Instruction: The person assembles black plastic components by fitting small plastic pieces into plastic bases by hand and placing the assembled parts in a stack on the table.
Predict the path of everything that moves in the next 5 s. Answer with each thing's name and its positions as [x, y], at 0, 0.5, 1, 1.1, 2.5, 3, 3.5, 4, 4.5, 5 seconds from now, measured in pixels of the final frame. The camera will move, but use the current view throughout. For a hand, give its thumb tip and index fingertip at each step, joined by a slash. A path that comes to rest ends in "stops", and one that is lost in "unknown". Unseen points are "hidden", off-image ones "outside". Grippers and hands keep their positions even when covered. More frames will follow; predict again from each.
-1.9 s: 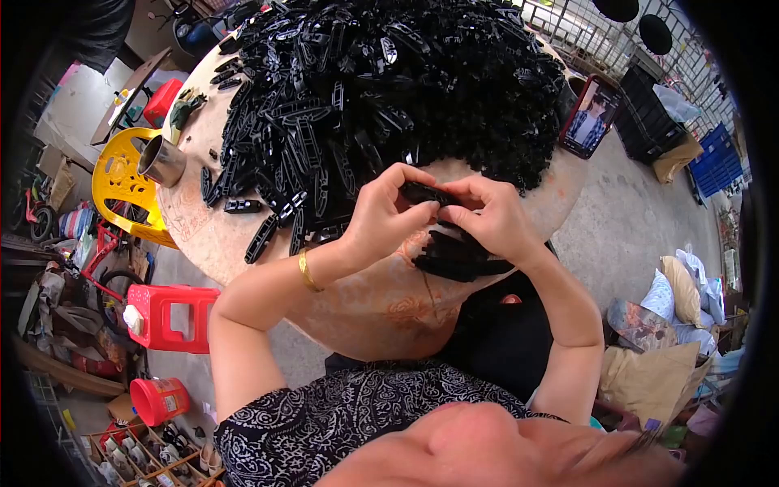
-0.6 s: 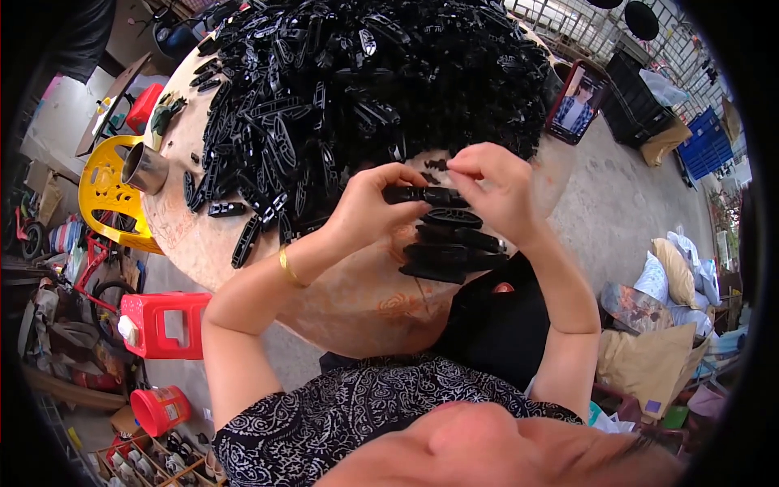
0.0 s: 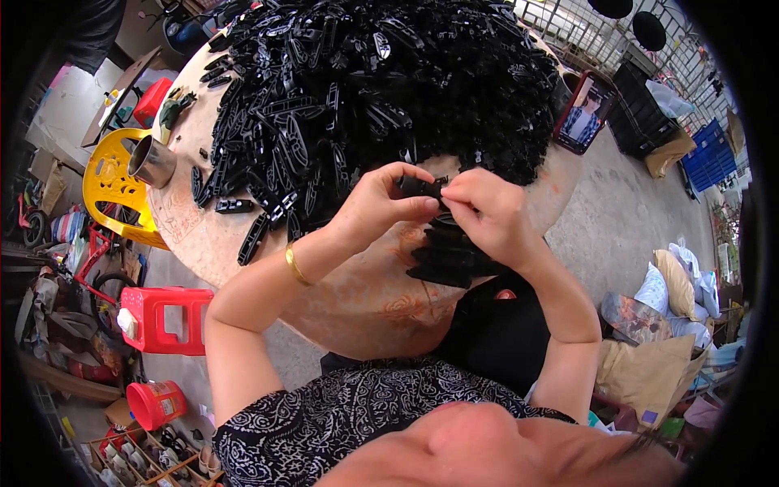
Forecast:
black oval plastic base: [422, 190] [424, 208] [446, 221] [449, 229] [458, 224] [458, 224] hidden hidden hidden hidden
black oval plastic base: hidden hidden hidden hidden [437, 203] [422, 183] [433, 203] [443, 217] [449, 234] [441, 233]
small black plastic insert: [441, 183] [434, 201] hidden hidden hidden hidden hidden hidden hidden hidden
small black plastic insert: hidden hidden hidden hidden [467, 177] [443, 193] [441, 199] hidden hidden hidden
left hand: [432, 203]/[431, 186] [425, 180]/[440, 194] [434, 238]/[447, 204] [435, 246]/[448, 214] [433, 219]/[429, 198] [427, 196]/[430, 176] [422, 182]/[446, 182] [431, 231]/[443, 203] [358, 214]/[392, 191] [347, 157]/[367, 143]
right hand: [450, 199]/[450, 192] [455, 210]/[450, 203] [454, 230]/[452, 207] [458, 236]/[455, 209] [478, 190]/[479, 179] [457, 207]/[455, 196] [461, 210]/[456, 203] [454, 221]/[451, 200] [464, 226]/[460, 208] [446, 172]/[447, 165]

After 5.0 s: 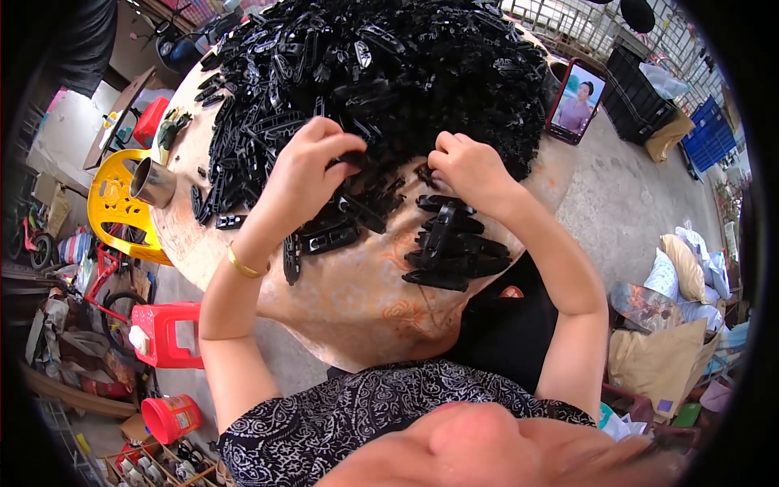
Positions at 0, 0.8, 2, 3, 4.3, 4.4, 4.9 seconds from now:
black oval plastic base: [349, 159] [423, 195] [431, 213] [453, 231] hidden hidden hidden
small black plastic insert: hidden hidden hidden [452, 164] [426, 210] hidden hidden
left hand: [337, 167]/[356, 152] [425, 208]/[425, 182] [427, 234]/[435, 208] [347, 185]/[356, 171] [412, 188]/[431, 207] [415, 194]/[430, 213] [421, 240]/[428, 207]
right hand: [440, 174]/[439, 167] [444, 195]/[446, 185] [448, 220]/[442, 199] [458, 174]/[464, 167] [450, 220]/[437, 214] [451, 221]/[439, 216] [437, 232]/[436, 208]

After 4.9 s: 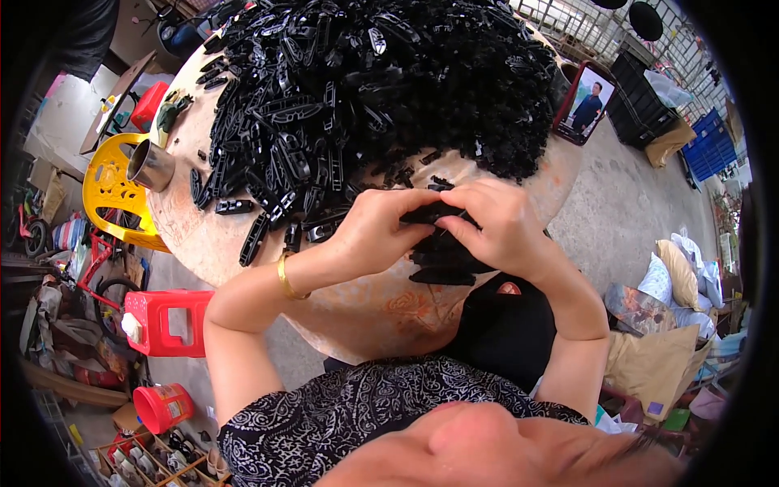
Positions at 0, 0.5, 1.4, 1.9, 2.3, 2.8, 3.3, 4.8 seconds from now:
black oval plastic base: [433, 213] [459, 218] hidden hidden hidden hidden hidden hidden
black oval plastic base: hidden hidden [432, 194] [441, 196] [433, 203] [447, 221] [434, 215] hidden
black oval plastic base: hidden hidden hidden hidden hidden hidden [381, 209] [413, 187]
small black plastic insert: hidden [431, 158] [455, 183] [437, 191] hidden hidden hidden hidden
left hand: [429, 231]/[437, 199] [413, 237]/[401, 214] [433, 205]/[435, 187] [429, 203]/[432, 185] [424, 202]/[423, 182] [404, 204]/[406, 158] [364, 213]/[374, 197] [417, 196]/[419, 180]
right hand: [446, 224]/[446, 200] [444, 173]/[441, 164] [467, 181]/[456, 166] [458, 198]/[455, 191] [445, 215]/[443, 196] [467, 227]/[461, 201] [417, 193]/[414, 187] [439, 198]/[441, 187]

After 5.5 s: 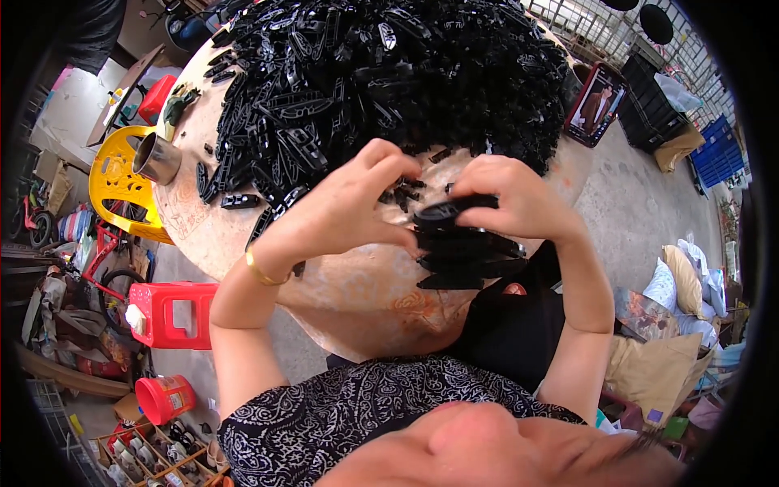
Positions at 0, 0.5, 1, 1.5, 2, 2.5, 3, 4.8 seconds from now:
black oval plastic base: hidden hidden [398, 179] [428, 179] [419, 188] [410, 207] [426, 203] hidden
small black plastic insert: hidden [406, 185] [434, 160] [427, 171] [431, 176] hidden hidden hidden
left hand: [404, 229]/[413, 176] [354, 226]/[360, 213] [402, 162]/[392, 146] [394, 155]/[413, 164] [409, 175]/[425, 163] [413, 177]/[431, 196] [422, 225]/[429, 186] [410, 180]/[418, 155]
right hand: [464, 222]/[456, 196] [422, 188]/[423, 179] [440, 169]/[441, 164] [445, 176]/[445, 170] [445, 182]/[443, 174] [451, 203]/[437, 196] [439, 214]/[435, 184] [436, 182]/[442, 170]

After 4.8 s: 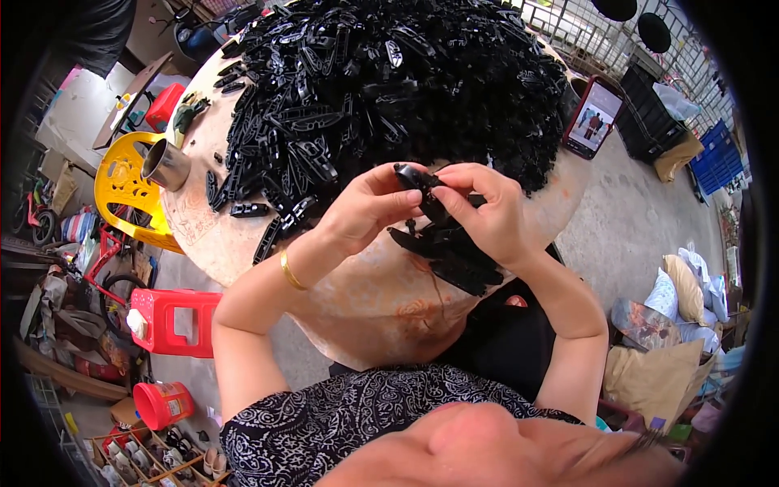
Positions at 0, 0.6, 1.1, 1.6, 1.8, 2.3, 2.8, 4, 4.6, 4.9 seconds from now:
black oval plastic base: [426, 187] [416, 193] [450, 271] [458, 277] hidden hidden hidden hidden hidden hidden
black oval plastic base: hidden hidden hidden hidden hidden [403, 155] [438, 183] [438, 189] [481, 197] [457, 223]
small black plastic insert: hidden hidden hidden [414, 218] [417, 216] [457, 160] [445, 179] hidden hidden hidden
left hand: [414, 192]/[422, 168] [417, 202]/[415, 165] [300, 283]/[324, 239] [360, 260]/[357, 221] [382, 232]/[390, 197] [399, 184]/[412, 165] [431, 191]/[432, 163] [435, 204]/[434, 176] [401, 241]/[403, 211] [389, 221]/[386, 206]
right hand: [439, 194]/[445, 182] [430, 215]/[427, 193] [466, 273]/[458, 255] [421, 221]/[410, 213] [430, 221]/[421, 213] [456, 173]/[459, 154] [448, 189]/[457, 180] [460, 205]/[458, 183] [492, 199]/[493, 186] [492, 211]/[488, 201]

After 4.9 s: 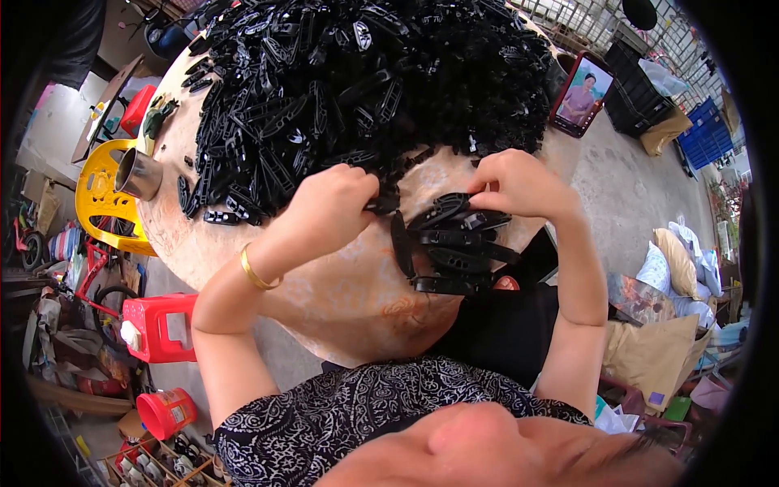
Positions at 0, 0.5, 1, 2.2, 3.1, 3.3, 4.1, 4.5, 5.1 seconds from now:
black oval plastic base: [382, 202] [367, 142] [372, 151] [397, 179] hidden hidden hidden hidden hidden
black oval plastic base: hidden hidden hidden hidden hidden [349, 182] [403, 198] [412, 203] [438, 253]
left hand: [368, 214]/[364, 198] [367, 157]/[363, 134] [377, 163]/[368, 144] [405, 184]/[406, 168] [365, 198]/[352, 178] [341, 196]/[332, 178] [396, 173]/[413, 185] [413, 210]/[418, 191] [430, 255]/[443, 226]
right hand: [478, 196]/[473, 186] [396, 200]/[399, 187] [398, 209]/[399, 195] [419, 186]/[423, 173] [430, 165]/[433, 155] [430, 165]/[441, 161] [437, 197]/[429, 193] [430, 209]/[421, 192] [421, 164]/[413, 150]

